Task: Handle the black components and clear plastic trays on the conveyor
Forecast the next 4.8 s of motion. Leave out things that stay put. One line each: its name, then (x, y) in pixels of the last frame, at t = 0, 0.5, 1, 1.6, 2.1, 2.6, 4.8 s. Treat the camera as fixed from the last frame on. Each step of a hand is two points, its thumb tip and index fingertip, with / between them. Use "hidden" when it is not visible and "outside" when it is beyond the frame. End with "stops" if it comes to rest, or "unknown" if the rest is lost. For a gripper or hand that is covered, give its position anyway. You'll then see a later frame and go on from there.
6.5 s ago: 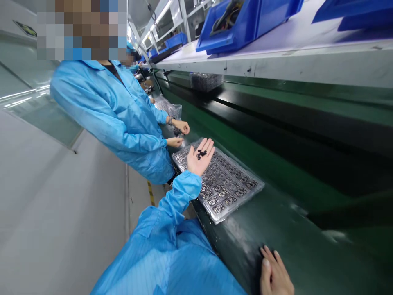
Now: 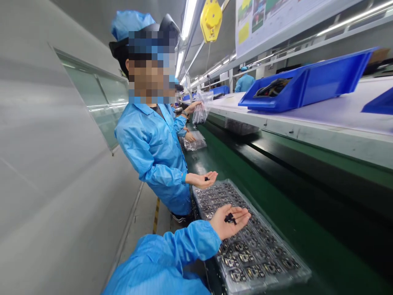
handful of small black components: (230, 219) (224, 210) hidden hidden outside outside hidden
left hand: (230, 205)/(238, 209) (225, 198)/(231, 202) (233, 217)/(226, 226) outside outside (288, 288)/outside (276, 269)/(259, 278)

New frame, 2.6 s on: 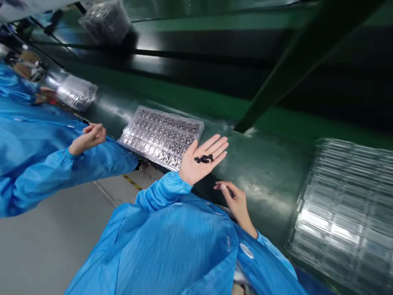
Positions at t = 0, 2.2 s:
left hand: (199, 138)/(220, 135) (191, 135)/(187, 149)

